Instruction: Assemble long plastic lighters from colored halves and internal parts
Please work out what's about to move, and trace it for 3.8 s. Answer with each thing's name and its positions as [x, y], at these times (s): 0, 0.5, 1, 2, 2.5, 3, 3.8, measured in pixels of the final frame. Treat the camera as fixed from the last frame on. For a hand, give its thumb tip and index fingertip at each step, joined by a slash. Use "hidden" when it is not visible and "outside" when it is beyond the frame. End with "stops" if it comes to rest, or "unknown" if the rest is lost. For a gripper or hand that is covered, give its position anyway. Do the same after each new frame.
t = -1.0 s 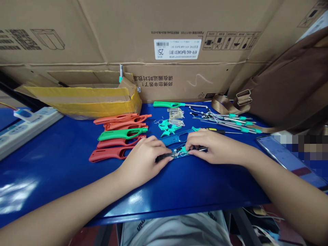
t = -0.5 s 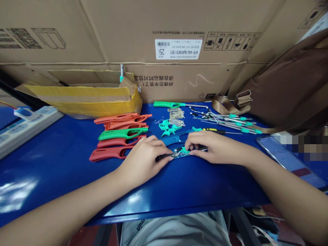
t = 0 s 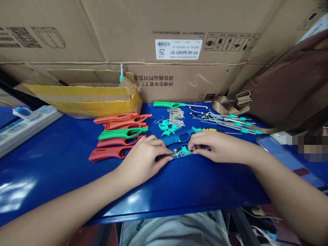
left hand: [173, 158]/[175, 156] [172, 158]/[175, 155] [172, 159]/[174, 156] [173, 160]/[182, 153] [167, 158]/[183, 155] stops
right hand: [195, 150]/[192, 155] [186, 154]/[181, 152] [181, 150]/[183, 150] [196, 152]/[194, 152] [195, 149]/[193, 153] [193, 152]/[191, 155] [188, 153]/[188, 154]

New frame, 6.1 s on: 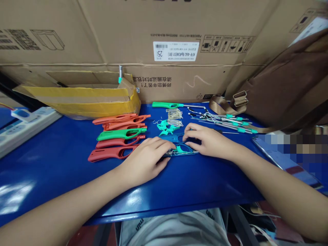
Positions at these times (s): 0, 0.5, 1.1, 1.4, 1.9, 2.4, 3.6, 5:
blue lighter cover half: [174, 138] [175, 140] [173, 149] [172, 150] [173, 151] [173, 151] [174, 145] [174, 155]
left hand: [169, 157]/[176, 151] [166, 147]/[170, 136] [165, 156]/[166, 148] [165, 157]/[166, 150] [164, 157]/[168, 149] [164, 158]/[167, 152] [167, 151]/[166, 148] [173, 162]/[173, 155]
right hand: [187, 143]/[184, 143] [184, 135]/[186, 136] [181, 154]/[176, 145] [181, 155]/[176, 146] [182, 156]/[177, 147] [183, 157]/[177, 148] [185, 152]/[184, 149] [179, 163]/[175, 156]

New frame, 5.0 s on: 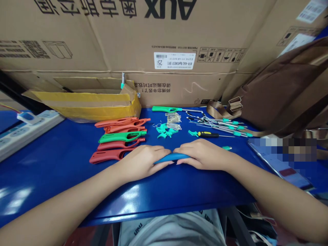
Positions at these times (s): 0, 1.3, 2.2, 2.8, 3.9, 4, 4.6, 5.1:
blue lighter half with internal parts and metal tube: [173, 159] [156, 138] [164, 151] [164, 153] [175, 155] [175, 155] [177, 162] [177, 162]
blue lighter cover half: [173, 156] [156, 136] [164, 149] [164, 151] [175, 153] [175, 153] [177, 160] [177, 160]
black and yellow screwdriver: [210, 135] [210, 135] [210, 135] [210, 135] [205, 133] [205, 134] [203, 115] [179, 129]
small green nozzle collar: [227, 148] [195, 133] [183, 148] [186, 149] [199, 146] [199, 146] [202, 159] [202, 159]
left hand: [171, 164]/[172, 158] [156, 144]/[154, 143] [170, 153]/[159, 164] [175, 153]/[168, 164] [169, 158]/[170, 151] [169, 161]/[170, 151] [170, 165]/[172, 155] [170, 168]/[172, 159]
right hand: [177, 164]/[173, 158] [194, 138]/[196, 140] [183, 150]/[182, 150] [186, 153]/[190, 154] [206, 134]/[203, 132] [207, 137]/[204, 134] [202, 117]/[200, 108] [184, 134]/[179, 127]

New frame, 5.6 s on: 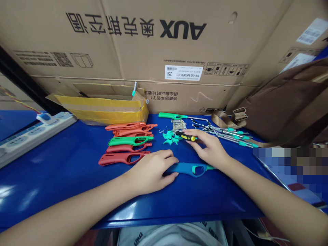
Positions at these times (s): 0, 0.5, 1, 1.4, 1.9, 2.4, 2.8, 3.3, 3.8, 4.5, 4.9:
blue lighter half with internal parts and metal tube: [183, 169] [189, 171] [186, 163] [187, 162] [185, 163] stops
blue lighter cover half: [183, 167] [189, 169] [186, 161] [187, 160] [185, 161] stops
black and yellow screwdriver: [188, 137] [204, 128] [206, 129] [202, 129] [205, 131] [207, 131] [207, 131] [206, 131] [205, 132] [203, 137] [199, 142]
small green nozzle collar: [210, 167] [216, 167] [207, 153] [207, 153] [207, 154] [208, 153] [208, 153] [208, 153] [207, 152] [207, 153] hidden
tiny metal screw: hidden hidden [178, 156] [174, 159] [178, 158] [179, 156] [179, 156] [178, 156] [178, 158] [177, 161] [177, 164]
left hand: [177, 174]/[179, 165] [181, 178]/[182, 166] [183, 171]/[180, 159] [183, 162]/[183, 161] [181, 162]/[181, 158] [181, 160]/[181, 154] [180, 160]/[180, 153] [180, 160]/[180, 153] [179, 160]/[180, 154] [178, 173]/[183, 157] [178, 173]/[184, 160]
right hand: [189, 142]/[183, 135] [210, 127]/[211, 123] [214, 117]/[209, 121] [211, 117]/[205, 120] [215, 118]/[208, 121] [216, 119]/[210, 121] [218, 119]/[212, 121] [217, 120]/[211, 122] [211, 121]/[211, 125] [211, 128]/[210, 127] [204, 137]/[202, 133]

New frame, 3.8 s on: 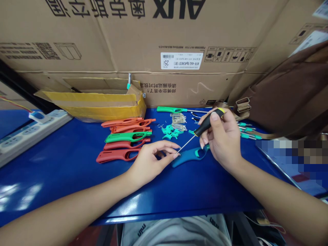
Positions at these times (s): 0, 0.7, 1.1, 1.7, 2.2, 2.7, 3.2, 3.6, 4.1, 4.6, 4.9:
black and yellow screwdriver: [205, 125] [203, 131] [198, 137] [197, 139] [195, 141] [196, 141] [194, 140] [193, 141] [198, 147] [198, 143] [197, 138]
tiny metal screw: [177, 153] [176, 157] [175, 160] [175, 161] hidden hidden hidden hidden hidden hidden hidden
left hand: [179, 155]/[180, 149] [177, 168]/[183, 152] [178, 168]/[183, 155] stops
right hand: [212, 113]/[212, 118] [211, 121]/[210, 119] [203, 131]/[202, 126] [201, 136]/[201, 130] [198, 141]/[198, 131] [197, 147]/[200, 129] [196, 142]/[195, 125] [193, 146]/[190, 121] [193, 153]/[190, 135] [193, 146]/[193, 127] [197, 139]/[192, 121]

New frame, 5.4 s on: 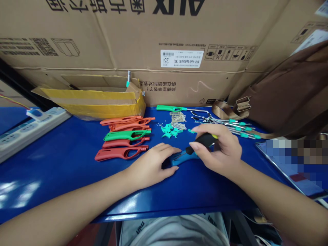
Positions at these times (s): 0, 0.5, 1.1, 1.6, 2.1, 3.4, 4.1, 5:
black and yellow screwdriver: [200, 143] [197, 143] [196, 141] [195, 146] [200, 152] [198, 145] [191, 142] [197, 146]
right hand: [192, 144]/[192, 132] [195, 146]/[189, 128] [199, 144]/[192, 123] [197, 152]/[188, 130] [189, 160]/[188, 144] [190, 150]/[188, 132] [191, 150]/[186, 124] [188, 153]/[187, 135]

